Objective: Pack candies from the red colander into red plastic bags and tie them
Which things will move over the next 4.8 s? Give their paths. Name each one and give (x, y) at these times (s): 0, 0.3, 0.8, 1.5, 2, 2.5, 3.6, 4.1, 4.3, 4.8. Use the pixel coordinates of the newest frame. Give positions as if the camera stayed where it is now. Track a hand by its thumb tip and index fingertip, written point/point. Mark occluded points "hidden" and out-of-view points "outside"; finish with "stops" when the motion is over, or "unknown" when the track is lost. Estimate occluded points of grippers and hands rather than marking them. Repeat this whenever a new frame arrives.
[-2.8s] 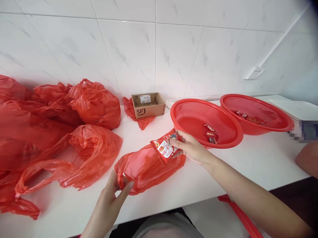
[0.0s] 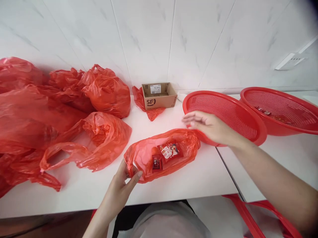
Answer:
red plastic bag: (161, 155) (163, 156) (161, 155) (158, 156) (158, 157) (162, 156) hidden (162, 159) (161, 159) (160, 162)
bunch of red and gold candies: (223, 132) (220, 133) (209, 119) (162, 147) (160, 159) stops
small red wrapped candy: hidden hidden hidden hidden hidden (221, 137) (203, 143) (198, 139) (201, 139) (159, 149)
red plastic colander: (224, 119) (224, 119) (224, 119) (224, 119) (224, 119) (224, 119) (216, 126) (218, 125) (219, 125) (239, 123)
left hand: (140, 168)/(138, 156) (141, 169)/(139, 167) (142, 169)/(140, 160) (139, 171)/(138, 160) (139, 170)/(138, 159) (144, 169)/(141, 165) unknown
right hand: (190, 122)/(184, 119) (219, 138)/(215, 129) (214, 120)/(211, 112) (162, 150)/(155, 141) (178, 140)/(174, 130) (216, 134)/(222, 141) (205, 137)/(202, 133) (198, 144)/(197, 146) (203, 145)/(197, 145) (158, 151)/(157, 147)

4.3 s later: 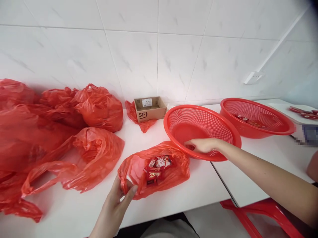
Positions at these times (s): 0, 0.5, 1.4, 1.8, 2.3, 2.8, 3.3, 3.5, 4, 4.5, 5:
red plastic bag: (154, 171) (152, 173) (166, 165) (166, 167) (153, 162) (143, 169) (155, 160) (159, 168) (154, 170) (156, 165) (155, 175)
red and white snack packet: (163, 161) (166, 161) (172, 161) (172, 164) hidden hidden hidden hidden hidden hidden hidden
bunch of red and gold candies: (154, 172) (154, 172) (161, 170) (159, 164) hidden hidden hidden hidden hidden hidden hidden
small red wrapped candy: (190, 147) (151, 160) hidden hidden hidden hidden hidden hidden hidden hidden hidden
red plastic colander: (202, 133) (208, 126) stops
left hand: (137, 184)/(133, 185) (138, 184)/(136, 176) (134, 178)/(135, 174) (127, 166)/(128, 170) (100, 157)/(104, 155) (78, 152)/(81, 136) (120, 141)/(126, 109) (157, 148)/(163, 134) (151, 125)/(150, 137) (139, 144)/(149, 144) (117, 170)/(117, 183)
right hand: (192, 153)/(188, 153) (151, 162)/(149, 158) (187, 165)/(187, 160) (193, 162)/(206, 165) (214, 127)/(196, 124) (208, 118)/(194, 120) (199, 110)/(189, 109) (156, 128)/(142, 128) (157, 133)/(153, 129) (151, 136)/(142, 137) (182, 156)/(185, 165)

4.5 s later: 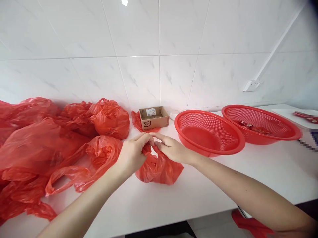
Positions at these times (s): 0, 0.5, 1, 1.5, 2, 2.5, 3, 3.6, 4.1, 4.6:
red plastic bag: (159, 168) (158, 180) (162, 181) (164, 178) (158, 183) (157, 184) (160, 182) (155, 184) (157, 189) (156, 187)
left hand: (144, 149)/(153, 148) (125, 173)/(124, 186) (149, 161)/(149, 169) (144, 163)/(141, 173) (138, 168)/(136, 178) (141, 172)/(139, 182) (142, 172)/(141, 181) (135, 172)/(135, 183) (144, 173)/(145, 185) (139, 173)/(138, 183)
right hand: (154, 141)/(147, 143) (184, 162)/(188, 171) (170, 165)/(171, 168) (182, 160)/(180, 159) (184, 165)/(179, 164) (170, 174)/(169, 177) (169, 162)/(171, 160) (179, 155)/(177, 155) (163, 165)/(161, 168) (173, 158)/(173, 163)

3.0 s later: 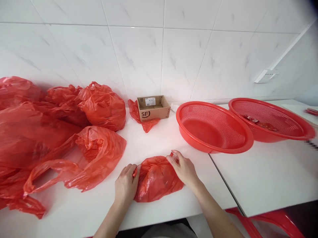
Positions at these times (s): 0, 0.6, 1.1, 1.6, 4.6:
red plastic bag: (157, 178) (152, 180) (153, 186) (153, 184) hidden
left hand: (138, 167)/(137, 176) (130, 167)/(130, 178) (140, 169)/(141, 181) (135, 168)/(133, 178) unknown
right hand: (168, 157)/(170, 155) (179, 150)/(177, 150) (161, 160)/(159, 163) (173, 154)/(172, 159) (154, 173)/(155, 172)

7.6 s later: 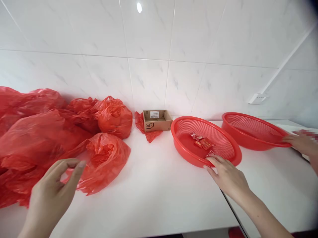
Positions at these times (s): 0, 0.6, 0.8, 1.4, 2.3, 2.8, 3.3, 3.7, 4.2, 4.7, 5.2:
red plastic colander: (206, 142) (210, 137) stops
red plastic bag stuffed with bags: (104, 161) (108, 166) (116, 168) (120, 164) (111, 168) (107, 170) (95, 162) stops
red plastic bag: hidden hidden hidden (121, 147) (149, 128) (166, 124) (159, 143) (153, 152) (159, 147) (152, 157) (159, 159)
orange-red snack packet: (206, 143) (213, 141) stops
left hand: (82, 164)/(80, 166) (123, 188)/(125, 185) (122, 194)/(127, 189) (115, 170)/(102, 153) unknown
right hand: (208, 165)/(207, 161) (132, 164)/(126, 165) (119, 169)/(116, 165) (133, 145)/(131, 154) (159, 133)/(154, 131) (184, 122)/(179, 123) (172, 132)/(172, 140) (180, 143)/(182, 148) (151, 173)/(146, 164) (164, 152)/(170, 142) (172, 154)/(174, 138)

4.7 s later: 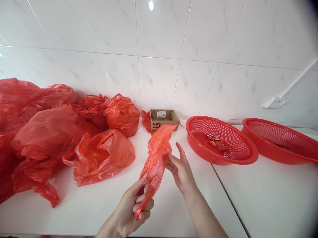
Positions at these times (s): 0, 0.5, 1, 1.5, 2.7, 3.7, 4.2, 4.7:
red plastic bag: (158, 157) (165, 159) (179, 152) (180, 152) (173, 166) (183, 191) (180, 186) (172, 181)
orange-red snack packet: (221, 145) (221, 145) (221, 145) (221, 145) (221, 145) (225, 154) (220, 141) (182, 175)
left hand: (148, 176)/(144, 192) (142, 182)/(146, 187) (169, 179)/(173, 171) (165, 156)/(164, 155) (141, 169)/(155, 159) (153, 174)/(155, 164) (152, 169)/(154, 163) (153, 176)/(152, 159)
right hand: (171, 153)/(177, 144) (179, 156)/(181, 140) (177, 165)/(175, 148) (188, 161)/(180, 154) (196, 170)/(196, 149) (231, 159)/(221, 148) (218, 138)/(214, 139) (186, 172)/(180, 160)

